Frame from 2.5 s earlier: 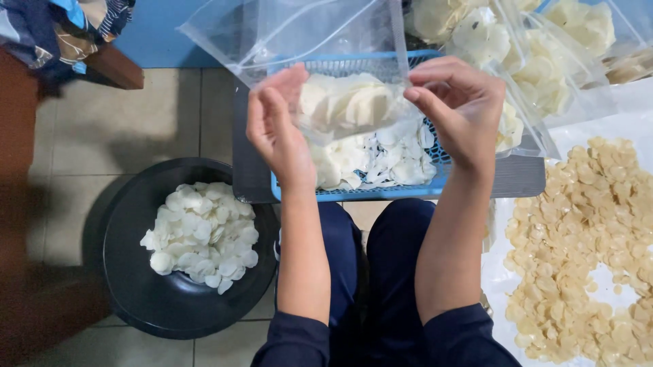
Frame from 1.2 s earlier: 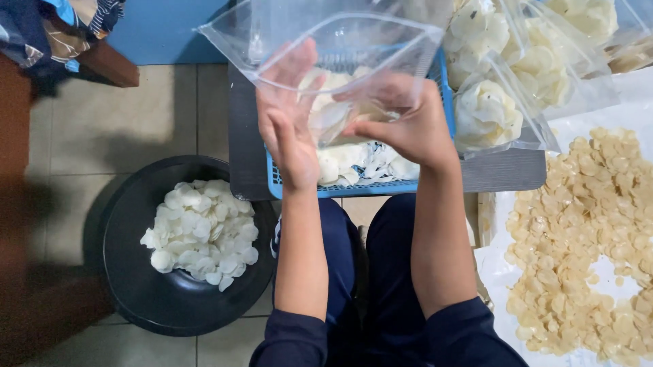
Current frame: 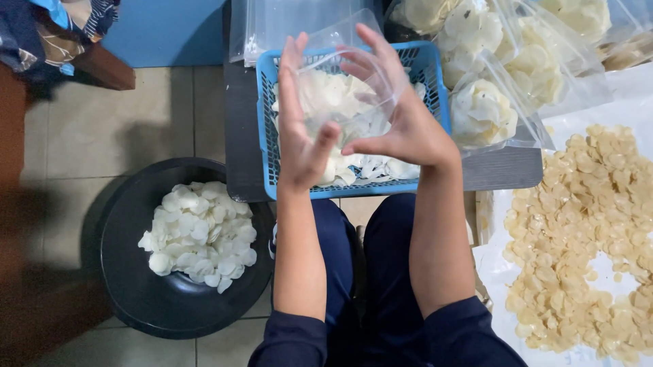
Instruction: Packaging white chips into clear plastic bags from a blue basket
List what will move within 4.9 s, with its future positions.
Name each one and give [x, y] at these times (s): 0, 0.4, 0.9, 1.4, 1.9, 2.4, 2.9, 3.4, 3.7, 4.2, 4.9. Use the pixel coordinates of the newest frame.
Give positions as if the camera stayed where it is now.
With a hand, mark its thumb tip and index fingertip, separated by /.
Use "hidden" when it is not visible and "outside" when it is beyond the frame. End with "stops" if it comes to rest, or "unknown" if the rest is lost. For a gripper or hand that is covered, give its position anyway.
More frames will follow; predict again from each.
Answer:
clear zip bag with white chips: [340, 92] [324, 107] [319, 114] [330, 116] [329, 115] [330, 117] [330, 112] [329, 109] [331, 113] [326, 116] [325, 115]
pair of round white chips: hidden hidden hidden [389, 68] [379, 84] [344, 113] hidden hidden hidden hidden hidden
curled white chips: hidden hidden hidden hidden hidden hidden hidden hidden [374, 57] [356, 82] hidden
left hand: [334, 131]/[292, 41] [314, 89]/[294, 63] [324, 104]/[310, 88] [326, 119]/[322, 75] [334, 119]/[328, 73] [336, 120]/[330, 72] [328, 118]/[323, 73] stops
right hand: [344, 161]/[363, 32] [391, 129]/[369, 78] [390, 131]/[383, 120] [393, 85]/[396, 79] [387, 97]/[390, 84] [367, 106]/[359, 98] [373, 86]/[376, 76] [366, 98]/[370, 89] [383, 60]/[386, 60] [375, 72]/[376, 64] [385, 93]/[393, 76]

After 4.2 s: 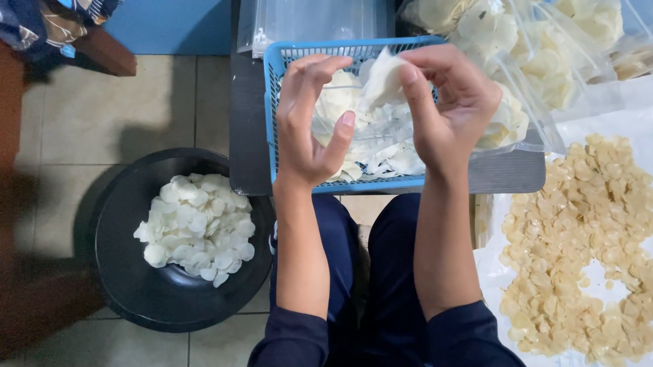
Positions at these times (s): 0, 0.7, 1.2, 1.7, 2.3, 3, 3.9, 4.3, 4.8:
small white chip: hidden hidden hidden [417, 74] [369, 70] hidden hidden hidden hidden
left hand: [354, 120]/[351, 66] [351, 118]/[349, 67] [351, 119]/[348, 69] [352, 122]/[350, 71] [355, 122]/[352, 66] [353, 118]/[351, 67] [357, 124]/[356, 71] [355, 120]/[351, 68] [343, 106]/[314, 45]
right hand: [401, 70]/[402, 62] [395, 94]/[403, 76] [385, 76]/[390, 80] [405, 80]/[405, 70] [380, 78]/[386, 66] [395, 90]/[396, 76] [467, 71]/[495, 40] [417, 71]/[424, 42] [364, 155]/[360, 85]

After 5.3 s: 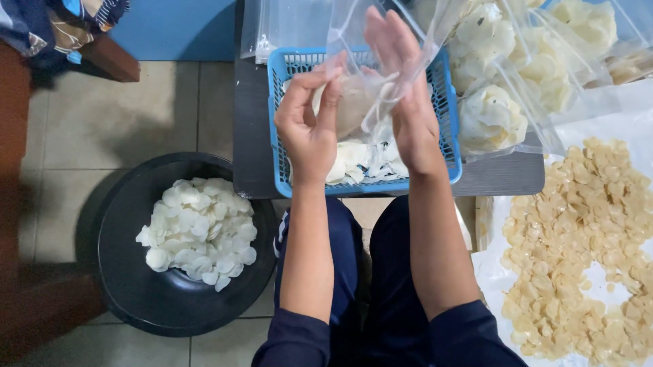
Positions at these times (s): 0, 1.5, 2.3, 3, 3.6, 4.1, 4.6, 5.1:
clear zip bag with white chips: [367, 82] [226, 65] [316, 89] [307, 106] [323, 108] [340, 108] [336, 110] [333, 112]
thin white chip: hidden hidden hidden hidden [374, 76] [389, 62] [330, 96] hidden
left hand: [339, 86]/[336, 81] [200, 102]/[195, 89] [271, 83]/[259, 52] [289, 82]/[238, 44] [308, 109]/[315, 73] [323, 102]/[334, 67] [319, 102]/[330, 70] [312, 103]/[325, 73]
right hand: [392, 91]/[390, 21] [340, 121]/[359, 101] [337, 119]/[344, 55] [379, 88]/[360, 47] [364, 90]/[371, 94] [401, 70]/[398, 67] [388, 84]/[390, 71] [379, 90]/[386, 81]

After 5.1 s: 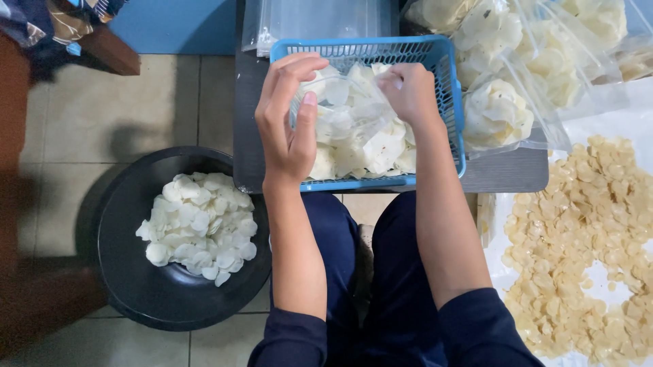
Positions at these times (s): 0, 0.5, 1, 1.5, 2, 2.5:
thin white chip: hidden hidden hidden [370, 92] [334, 118] [343, 119]
left hand: [316, 98]/[329, 67] [318, 98]/[332, 67] [319, 99]/[331, 65] [320, 100]/[332, 63] [319, 102]/[331, 62] [334, 109]/[347, 64]
right hand: [384, 85]/[391, 75] [365, 85]/[378, 90] [374, 116]/[380, 113] [374, 96]/[376, 77] [357, 82]/[356, 76] [348, 84]/[345, 80]

